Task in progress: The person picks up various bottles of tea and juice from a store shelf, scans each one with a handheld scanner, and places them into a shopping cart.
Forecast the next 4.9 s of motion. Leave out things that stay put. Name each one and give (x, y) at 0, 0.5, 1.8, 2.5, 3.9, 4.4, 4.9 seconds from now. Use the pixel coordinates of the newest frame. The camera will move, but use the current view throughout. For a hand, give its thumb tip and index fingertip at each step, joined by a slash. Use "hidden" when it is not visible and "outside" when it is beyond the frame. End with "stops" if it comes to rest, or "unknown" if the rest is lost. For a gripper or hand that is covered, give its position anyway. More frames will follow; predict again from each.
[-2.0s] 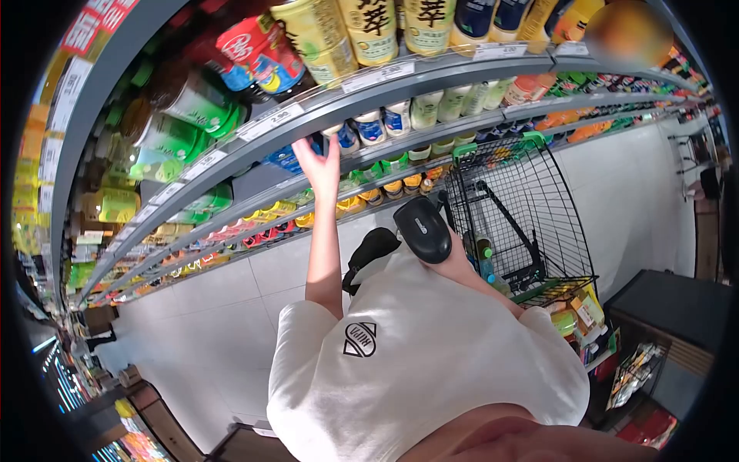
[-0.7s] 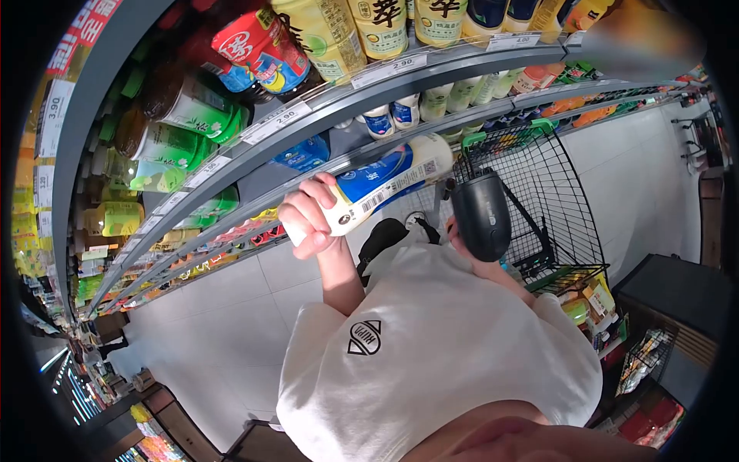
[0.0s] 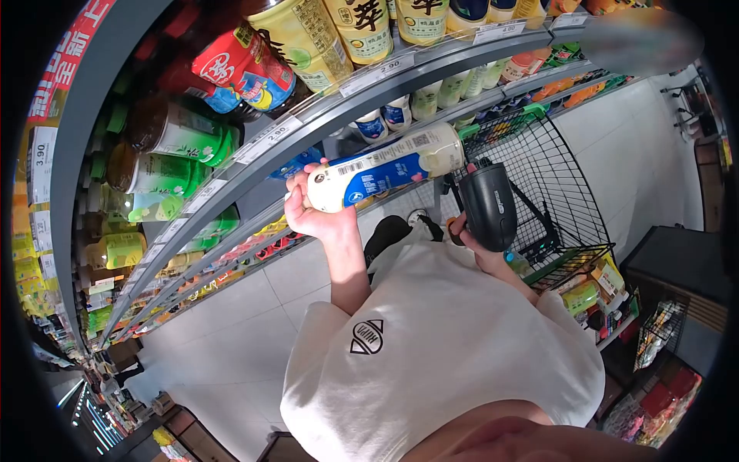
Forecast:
black handheld barcode scanner: (488, 207) (465, 225) (514, 252) (555, 282) (489, 219) (462, 212) (509, 198)
white bottle with blue label: (379, 171) (384, 168) (517, 190) (498, 217) hidden hidden hidden
pale green milk tea bottle: (425, 100) (425, 100) (425, 100) (425, 100) (425, 100) (433, 106) (415, 134)
left hand: (294, 192)/(301, 195) (364, 234)/(349, 231) (534, 190)/(526, 188) (502, 226)/(503, 219) (376, 109)/(341, 102) (447, 73)/(434, 66) (384, 136)/(378, 141)
right hand: (456, 235)/(456, 223) (441, 260)/(436, 237) (506, 282)/(514, 239) (544, 297)/(558, 276) (479, 250)/(483, 222) (458, 247)/(457, 210) (491, 228)/(491, 206)

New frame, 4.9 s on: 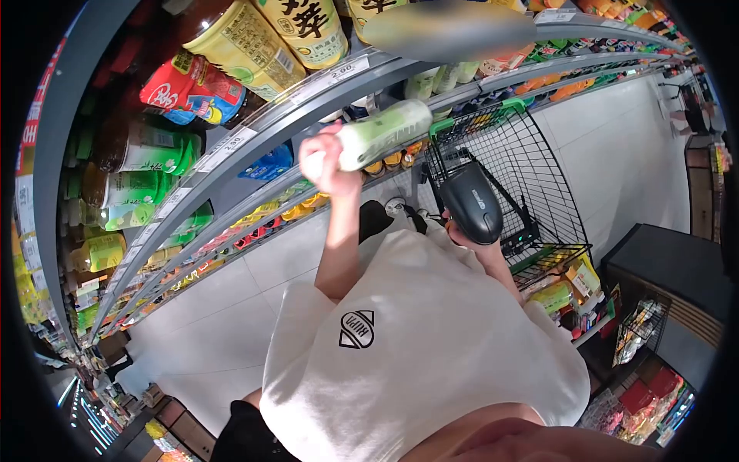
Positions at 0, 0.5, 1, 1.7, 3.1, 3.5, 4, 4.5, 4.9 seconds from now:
black handheld barcode scanner: (471, 203) (485, 217) (508, 171) (519, 215) (557, 288) (553, 309) (554, 304) (552, 267) (514, 218)
pale green milk tea bottle: (375, 135) (373, 156) (392, 196) (388, 150) (503, 170) (465, 188) (453, 189) (472, 189) (472, 189)
left hand: (336, 144)/(330, 148) (272, 193)/(273, 192) (299, 226)/(290, 216) (316, 178)/(320, 173) (520, 181)/(516, 175) (470, 199)/(474, 191) (455, 202)/(457, 197) (472, 168)/(476, 166) (371, 115)/(368, 105)
right hand: (450, 234)/(451, 212) (451, 244)/(453, 220) (488, 200)/(488, 160) (474, 238)/(488, 198) (536, 284)/(545, 277) (536, 302)/(547, 299) (539, 300)/(545, 298) (530, 272)/(542, 261) (488, 236)/(497, 220)

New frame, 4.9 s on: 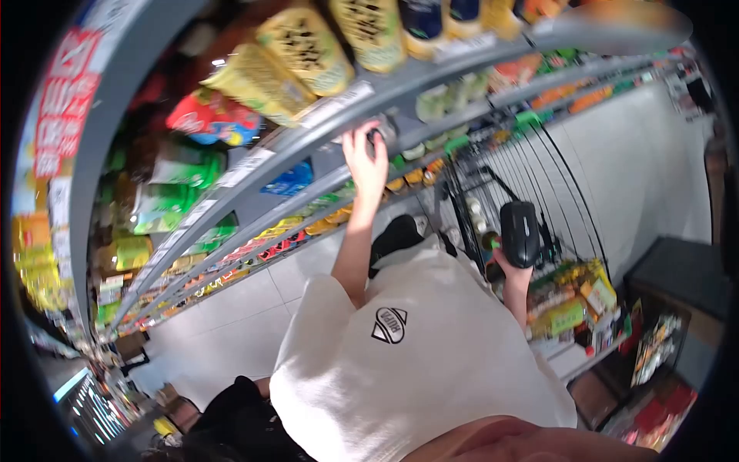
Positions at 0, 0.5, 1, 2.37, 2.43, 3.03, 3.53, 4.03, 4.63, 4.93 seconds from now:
black handheld barcode scanner: (520, 233) (471, 216) (402, 180) (405, 239) (402, 238) (410, 238) (543, 263) (567, 321) (539, 337) (540, 328)
yellow-label tea bottle: (259, 85) (259, 85) (266, 72) (314, 137) (316, 137) (336, 136) (488, 159) (543, 228) (511, 269) (513, 271)
left hand: (380, 136)/(377, 127) (360, 145)/(363, 138) (246, 33)/(220, 47) (211, 196)/(225, 199) unknown
right hand: (493, 251)/(503, 235) (450, 245)/(453, 226) (373, 227)/(378, 193) (406, 246)/(380, 214) (393, 251)/(379, 214) (385, 259)/(392, 211) (506, 263)/(524, 249) (551, 309)/(562, 308) (525, 330)/(535, 329) (530, 327)/(538, 325)

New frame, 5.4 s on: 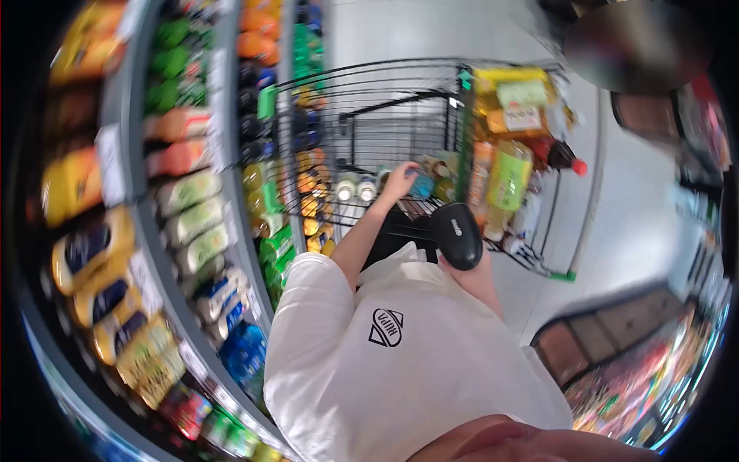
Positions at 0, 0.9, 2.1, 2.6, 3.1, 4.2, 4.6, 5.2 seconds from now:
black handheld barcode scanner: (456, 236) (277, 324) (279, 385) (253, 418) (253, 412) (278, 416) (284, 407) (351, 352)
red and blue label iced tea bottle: (188, 413) (188, 413) (233, 426) (234, 427) (242, 438) (230, 424) (230, 415) (267, 312)
left hand: (417, 175)/(417, 167) (204, 419)/(202, 429) (239, 436)/(228, 432) (247, 447)/(225, 426) (250, 452)/(225, 436) (252, 441)/(238, 434) (253, 435)/(237, 428) (253, 338)/(236, 320)
right hand: (441, 260)/(456, 233) (296, 340)/(284, 324) (298, 393)/(275, 385) (269, 425)/(229, 403) (273, 422)/(247, 401) (296, 430)/(270, 406) (293, 418)/(273, 395) (333, 369)/(339, 349)

